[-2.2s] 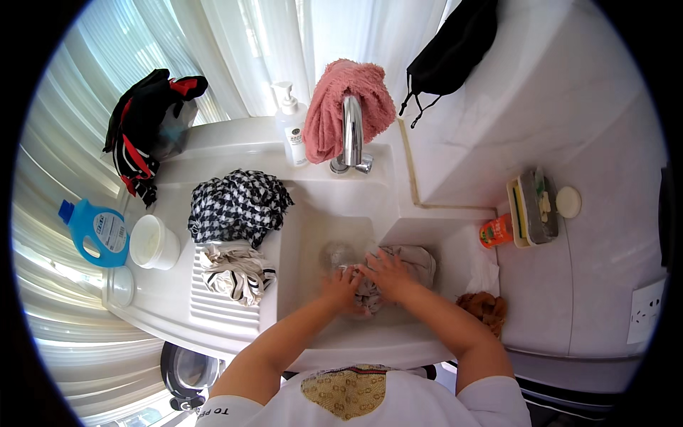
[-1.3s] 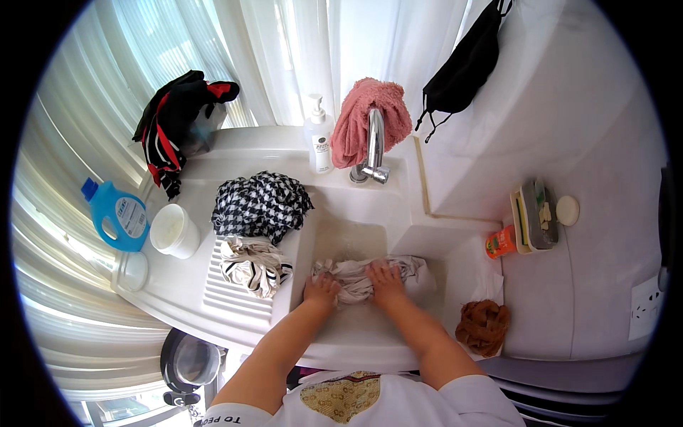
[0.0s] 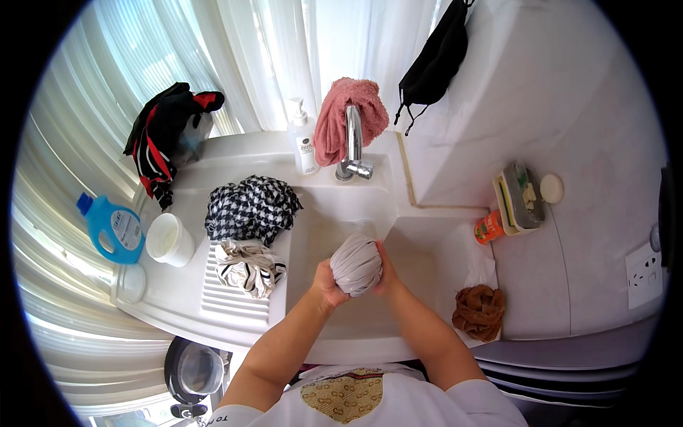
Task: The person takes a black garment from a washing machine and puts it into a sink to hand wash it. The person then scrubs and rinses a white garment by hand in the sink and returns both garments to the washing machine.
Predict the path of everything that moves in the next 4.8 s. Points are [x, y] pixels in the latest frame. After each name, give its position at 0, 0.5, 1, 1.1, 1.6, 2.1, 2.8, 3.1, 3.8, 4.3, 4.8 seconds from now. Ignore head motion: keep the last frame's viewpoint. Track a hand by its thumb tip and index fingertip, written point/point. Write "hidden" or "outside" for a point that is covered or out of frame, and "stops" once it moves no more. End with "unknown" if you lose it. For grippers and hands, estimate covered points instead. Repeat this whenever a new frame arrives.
light grey garment: [355, 265] [353, 263] [357, 264] [360, 265] [348, 261] [349, 268] [349, 265] [343, 286] [254, 371] [250, 365] hidden
left hand: [343, 253]/[362, 249] [333, 253]/[348, 255] [346, 272]/[352, 266] [349, 278]/[355, 272] [320, 235]/[340, 240] [339, 264]/[343, 258] [339, 270]/[330, 248] [323, 275]/[320, 271] [234, 380]/[230, 360] [231, 352]/[237, 354] [225, 341]/[229, 337]
right hand: [377, 239]/[353, 244] [368, 238]/[356, 239] [363, 240]/[358, 241] [361, 243]/[356, 243] [360, 253]/[366, 242] [360, 248]/[356, 250] [373, 246]/[362, 250] [369, 273]/[363, 270] [280, 379]/[285, 362] [256, 356]/[254, 357] [253, 351]/[253, 346]

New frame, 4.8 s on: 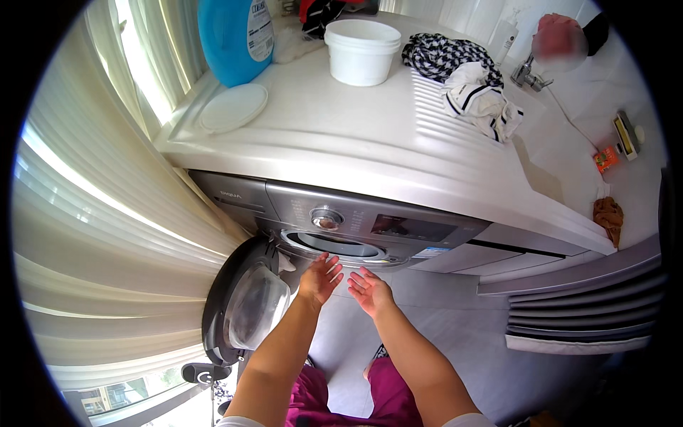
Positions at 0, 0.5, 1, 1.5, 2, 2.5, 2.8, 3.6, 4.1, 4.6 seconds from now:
white garment with dark striped trim: [480, 101] [480, 101] [489, 113] [543, 149] [512, 182] [537, 169] [578, 101] [505, 185] [518, 177] [532, 166]
left hand: [323, 258]/[326, 254] [459, 174]/[457, 169] [475, 121]/[466, 92] [539, 128]/[532, 129] [498, 222]/[496, 201] [511, 147]/[505, 147] [552, 61]/[549, 63] [497, 180]/[473, 178] [495, 160]/[500, 174] [512, 145]/[526, 161]
right hand: [365, 275]/[360, 268] [495, 196]/[474, 185] [483, 139]/[492, 118] [559, 159]/[559, 160] [531, 233]/[509, 208] [551, 181]/[547, 176] [584, 111]/[583, 107] [511, 223]/[497, 199] [532, 182]/[525, 172] [526, 167]/[524, 159]

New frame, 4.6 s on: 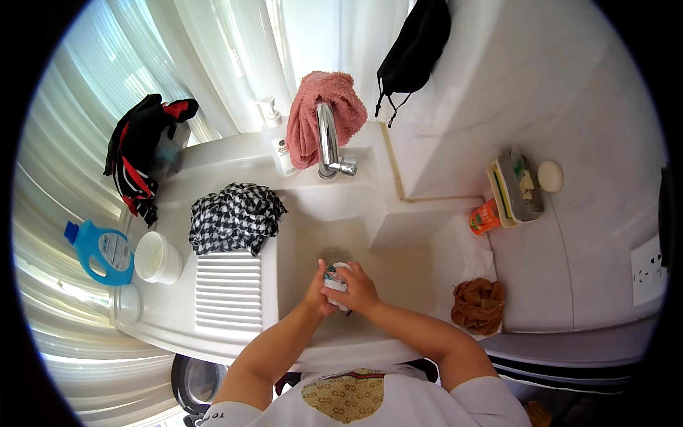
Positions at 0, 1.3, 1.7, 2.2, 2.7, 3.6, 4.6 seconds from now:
white garment with dark striped trim: [337, 284] [349, 279] [335, 290] [335, 275] [356, 285] [334, 272] [340, 285]
left hand: [321, 260]/[346, 267] [330, 278]/[312, 264] [331, 271]/[341, 271] [324, 260]/[343, 260] [318, 259]/[319, 262] [317, 265]/[320, 264] [330, 261]/[324, 266]
right hand: [328, 288]/[337, 271] [355, 291]/[356, 263] [347, 304]/[329, 296] [326, 274]/[340, 262] [366, 263]/[378, 262] [345, 283]/[338, 279] [334, 260]/[340, 261]

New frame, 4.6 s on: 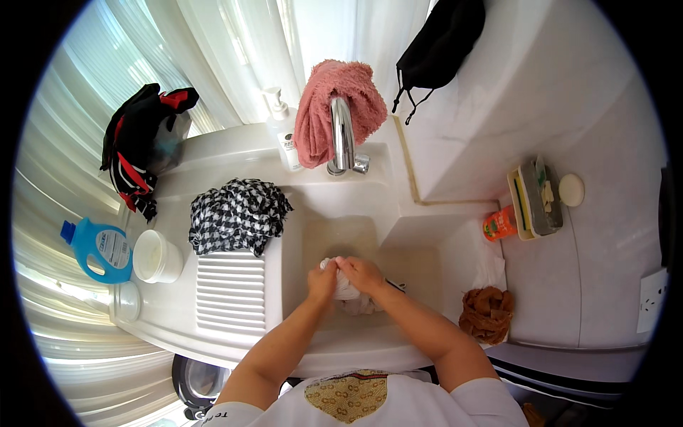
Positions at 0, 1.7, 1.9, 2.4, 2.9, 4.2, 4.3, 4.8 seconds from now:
white garment with dark striped trim: [346, 286] [349, 268] [354, 277] [352, 265] [346, 273] [353, 285] [352, 284] [345, 284]
left hand: [336, 260]/[330, 265] [343, 262]/[349, 271] [345, 262]/[338, 267] [343, 285]/[334, 262] [339, 258]/[340, 257] [338, 287]/[330, 272] [341, 286]/[334, 264] [332, 262]/[330, 265]
right hand: [340, 260]/[347, 260] [350, 262]/[353, 263] [364, 258]/[367, 259] [369, 292]/[373, 265] [352, 281]/[362, 262] [376, 264]/[390, 259] [366, 275]/[384, 260] [343, 279]/[358, 262]

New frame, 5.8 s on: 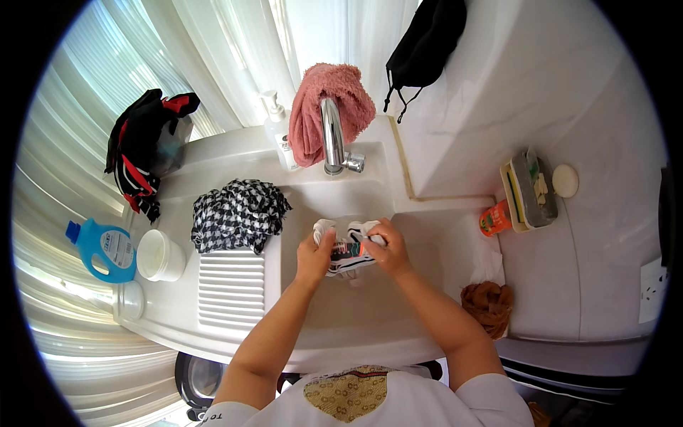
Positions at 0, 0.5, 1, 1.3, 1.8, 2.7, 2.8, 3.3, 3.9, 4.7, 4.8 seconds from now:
white garment with dark striped trim: [347, 248] [351, 268] [339, 272] [346, 267] [350, 265] [353, 267] [353, 271] [339, 267] [349, 258] [354, 270] [349, 266]
left hand: [332, 235]/[332, 244] [339, 280]/[328, 259] [325, 256]/[338, 259] [326, 256]/[339, 249] [339, 250]/[351, 255] [343, 295]/[342, 273] [344, 294]/[342, 274] [329, 253]/[346, 258] [338, 245]/[353, 250] [336, 282]/[325, 260] [334, 292]/[331, 267]
right hand: [367, 243]/[372, 240] [353, 278]/[365, 259] [340, 290]/[340, 283] [368, 267]/[359, 246] [348, 260]/[356, 255] [361, 300]/[363, 272] [362, 299]/[361, 272] [346, 287]/[340, 284] [347, 256]/[355, 247] [369, 278]/[381, 253] [360, 302]/[356, 275]

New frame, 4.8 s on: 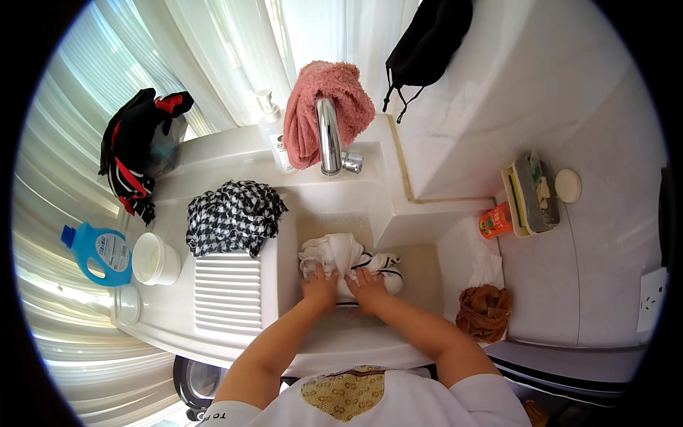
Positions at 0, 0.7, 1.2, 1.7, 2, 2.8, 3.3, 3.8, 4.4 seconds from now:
white garment with dark striped trim: [346, 267] [347, 277] [345, 272] [350, 280] [347, 271] [343, 270] [344, 263] [349, 266] [345, 258]
left hand: [331, 294]/[327, 268] [321, 258]/[341, 269] [333, 254]/[351, 253] [340, 261]/[347, 262] [328, 256]/[316, 256] [336, 269]/[327, 261] [328, 259]/[340, 253] [338, 251]/[348, 255] [319, 254]/[307, 246]
right hand: [358, 304]/[353, 276] [355, 273]/[345, 263] [341, 269]/[351, 248] [347, 264]/[352, 262] [374, 260]/[384, 258] [351, 286]/[359, 269] [359, 255]/[353, 243] [346, 258]/[355, 253] [384, 258]/[393, 257]

